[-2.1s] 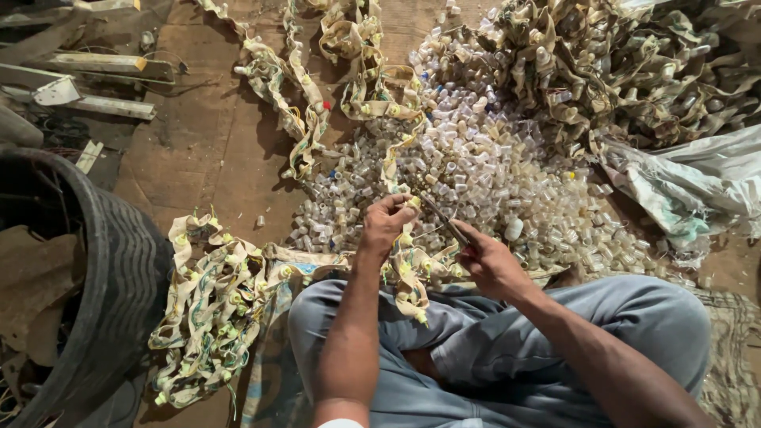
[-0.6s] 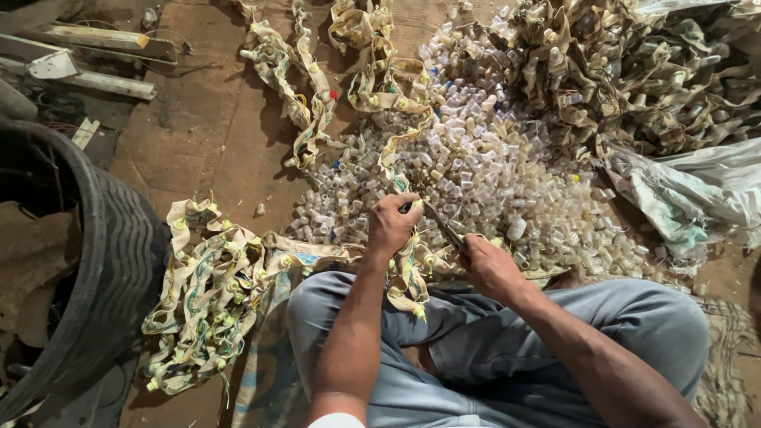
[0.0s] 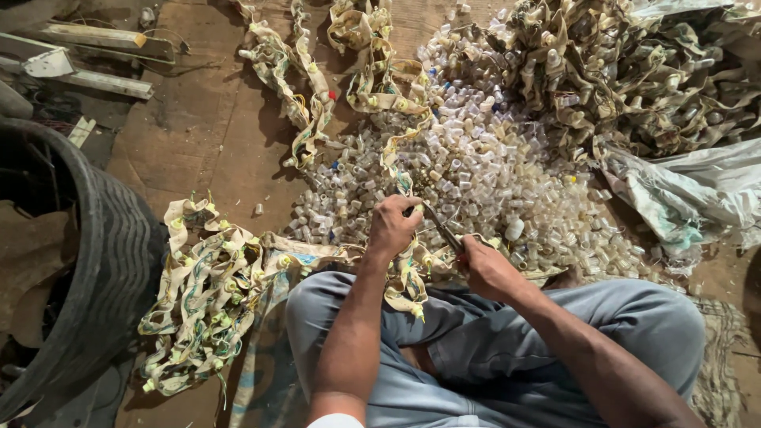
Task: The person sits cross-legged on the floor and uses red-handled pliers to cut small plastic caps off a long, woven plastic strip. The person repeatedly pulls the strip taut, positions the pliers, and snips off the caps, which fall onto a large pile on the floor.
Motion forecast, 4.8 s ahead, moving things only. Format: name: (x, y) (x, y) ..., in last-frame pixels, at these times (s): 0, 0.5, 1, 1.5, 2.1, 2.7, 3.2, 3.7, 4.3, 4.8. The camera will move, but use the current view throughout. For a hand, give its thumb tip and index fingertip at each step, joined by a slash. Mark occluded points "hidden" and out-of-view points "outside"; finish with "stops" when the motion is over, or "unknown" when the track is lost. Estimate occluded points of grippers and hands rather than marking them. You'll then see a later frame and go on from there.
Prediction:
red-handled pliers: (447, 233) (449, 232) (448, 230) (458, 230) (490, 212) (478, 202) (486, 203) (468, 225) (453, 223) (452, 226)
long beige woven strip with plastic caps: (404, 187) (402, 184) (402, 181) (405, 181) (449, 202) (440, 200) (433, 194) (419, 195) stops
left hand: (419, 213)/(417, 200) (417, 206)/(415, 194) (414, 204)/(414, 191) (412, 208)/(411, 196) (428, 250)/(450, 224) (448, 240)/(452, 217) (442, 220)/(441, 208) (418, 206)/(422, 196) (409, 200)/(411, 195) (409, 204)/(419, 202)
right hand: (464, 264)/(466, 255) (467, 261)/(467, 253) (448, 250)/(462, 262) (453, 244)/(455, 252) (474, 213)/(470, 217) (458, 226)/(466, 220) (474, 215)/(476, 219) (465, 239)/(460, 237) (466, 249)/(461, 214) (479, 250)/(460, 214)

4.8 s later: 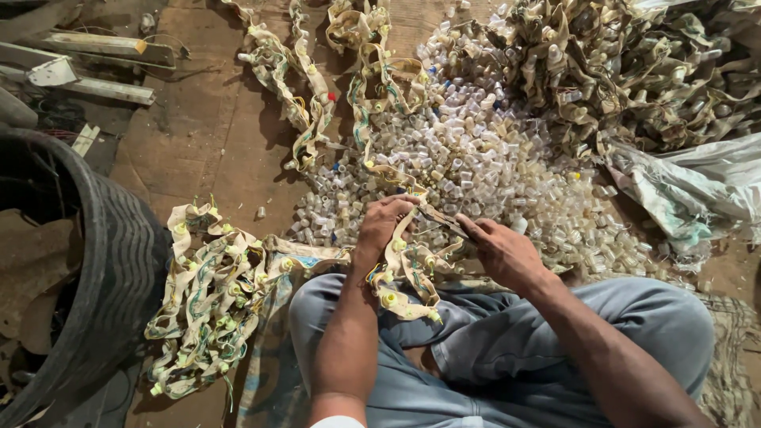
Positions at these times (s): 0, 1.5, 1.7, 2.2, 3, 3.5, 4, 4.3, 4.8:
red-handled pliers: (452, 225) (461, 235) (461, 234) (462, 242) (457, 228) (443, 249) (442, 253) stops
left hand: (407, 204)/(418, 202) (401, 203)/(405, 190) (406, 198)/(409, 202) (406, 194)/(419, 197) (399, 187)/(410, 192) (403, 190)/(414, 192) (404, 193)/(411, 189) (402, 197)/(408, 191) (408, 198)/(416, 194)
right hand: (479, 249)/(459, 213) (455, 246)/(467, 260) (452, 255)/(455, 260) (459, 256)/(446, 249) (456, 266)/(443, 250) (458, 277)/(438, 258) (460, 281)/(436, 263) (467, 290)/(437, 269) (466, 288)/(434, 269)

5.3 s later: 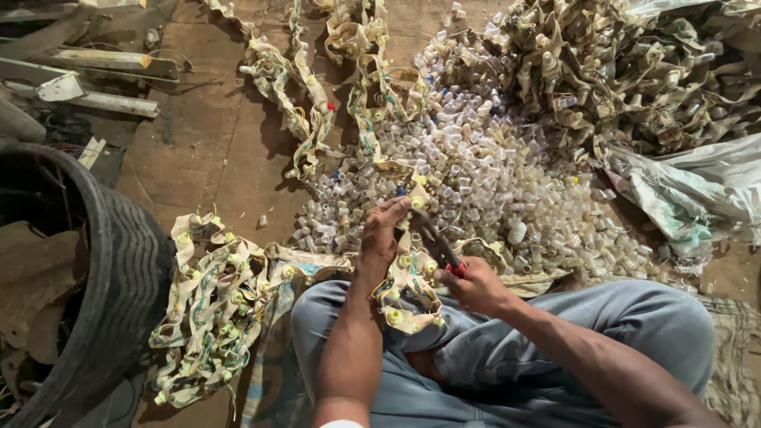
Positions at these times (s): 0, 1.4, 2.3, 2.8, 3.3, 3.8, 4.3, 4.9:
red-handled pliers: (441, 247) (447, 261) (459, 236) (463, 238) (446, 268) (446, 268) (447, 270) (456, 237)
left hand: (405, 201)/(412, 198) (389, 211)/(401, 211) (403, 204)/(405, 193) (413, 208)/(415, 193) (401, 209)/(410, 195) (401, 210)/(412, 198) (402, 214)/(412, 205) (402, 205)/(408, 191)
right hand: (436, 274)/(448, 283) (454, 278)/(436, 276) (458, 261)/(456, 263) (464, 270)/(449, 259) (463, 293)/(435, 273) (464, 295)/(436, 276) (459, 294)/(432, 278) (453, 260)/(462, 267)

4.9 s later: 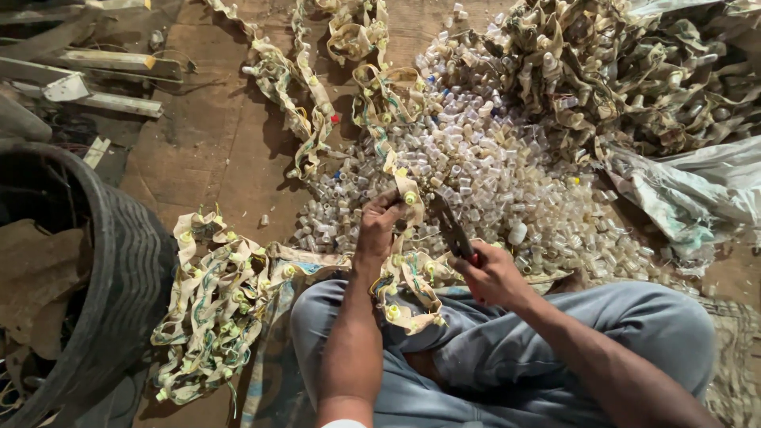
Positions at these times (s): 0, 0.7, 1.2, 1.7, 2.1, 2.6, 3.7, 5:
red-handled pliers: (458, 239) (474, 217) (469, 215) (476, 224) (464, 230) (470, 231) (444, 270) (445, 265)
long beige woven strip with plastic caps: (409, 196) (431, 210) (441, 214) (408, 204) (406, 203) (407, 202) (410, 200) (412, 195)
left hand: (404, 207)/(409, 193) (428, 227)/(433, 220) (428, 229)/(433, 228) (403, 201)/(416, 198) (402, 202)/(414, 196) (402, 198)/(415, 195) (401, 204)/(412, 201) (417, 204)/(424, 190)
right hand: (454, 262)/(464, 269) (467, 245)/(461, 230) (455, 247)/(461, 216) (467, 240)/(468, 230) (464, 251)/(462, 225) (465, 257)/(453, 247) (457, 300)/(435, 284) (449, 290)/(433, 287)

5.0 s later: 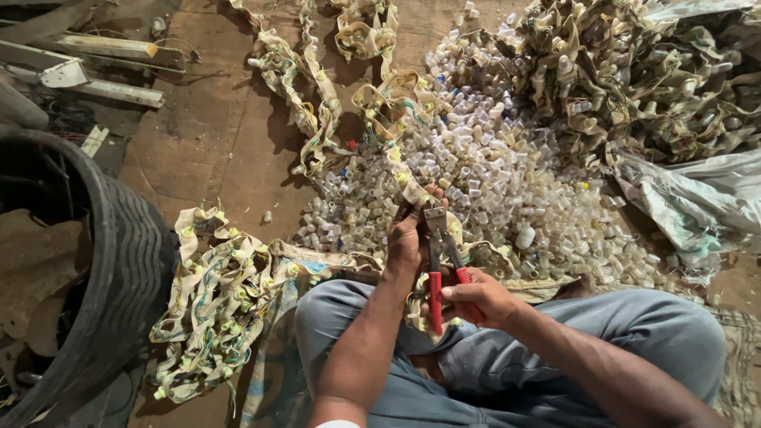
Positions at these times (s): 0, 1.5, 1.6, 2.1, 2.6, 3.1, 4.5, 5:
red-handled pliers: (446, 264) (452, 243) (463, 249) (471, 230) (474, 238) (450, 225) (456, 201) (457, 205)
long beige woven strip with plastic caps: (414, 193) (395, 193) (370, 192) (399, 198) (408, 202) (400, 218) (416, 174) (417, 172)
left hand: (418, 202)/(426, 187) (402, 192)/(403, 190) (376, 190)/(379, 187) (403, 196)/(407, 195) (414, 202)/(420, 200) (411, 234)/(406, 217) (415, 178)/(418, 162) (413, 193)/(424, 178)
right hand: (449, 289)/(433, 285) (473, 252)/(479, 248) (477, 255)/(482, 250) (471, 253)/(474, 258) (473, 259)/(468, 255) (456, 252)/(457, 247) (479, 228)/(471, 195) (484, 228)/(470, 197)

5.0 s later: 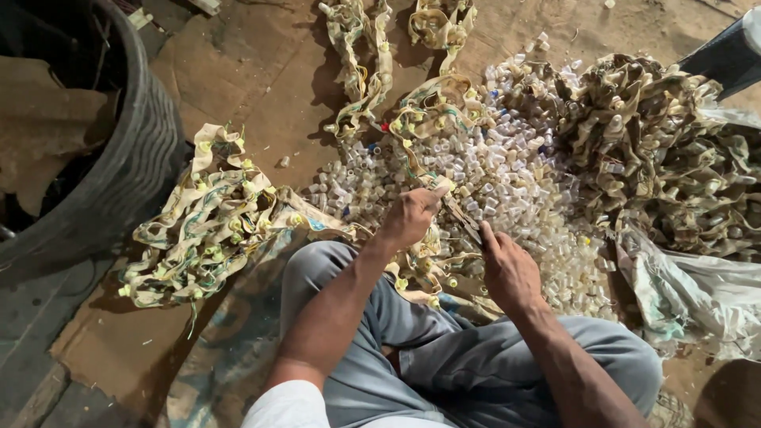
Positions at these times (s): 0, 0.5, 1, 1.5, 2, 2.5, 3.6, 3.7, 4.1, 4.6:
red-handled pliers: (470, 226) (467, 236) (464, 231) (464, 236) (464, 242) (486, 234) (479, 237) (478, 243) (471, 240) (463, 241)
long beige woven strip with plastic caps: (440, 185) (439, 190) (441, 190) (442, 192) (443, 197) (436, 189) (432, 200) (431, 201) (425, 198) (423, 198)
left hand: (431, 204)/(444, 193) (433, 203)/(432, 179) (435, 207)/(437, 194) (435, 216)/(440, 201) (424, 219)/(443, 206) (426, 204)/(429, 176) (432, 203)/(430, 203) (434, 201)/(429, 202) (428, 202)/(423, 203) (425, 199)/(419, 199)
right hand: (489, 254)/(484, 223) (464, 263)/(465, 258) (472, 255)/(472, 235) (476, 264)/(474, 241) (467, 265)/(478, 257) (472, 247)/(478, 267) (475, 274)/(463, 256) (473, 275)/(461, 257) (474, 279)/(467, 265) (469, 279)/(460, 265)

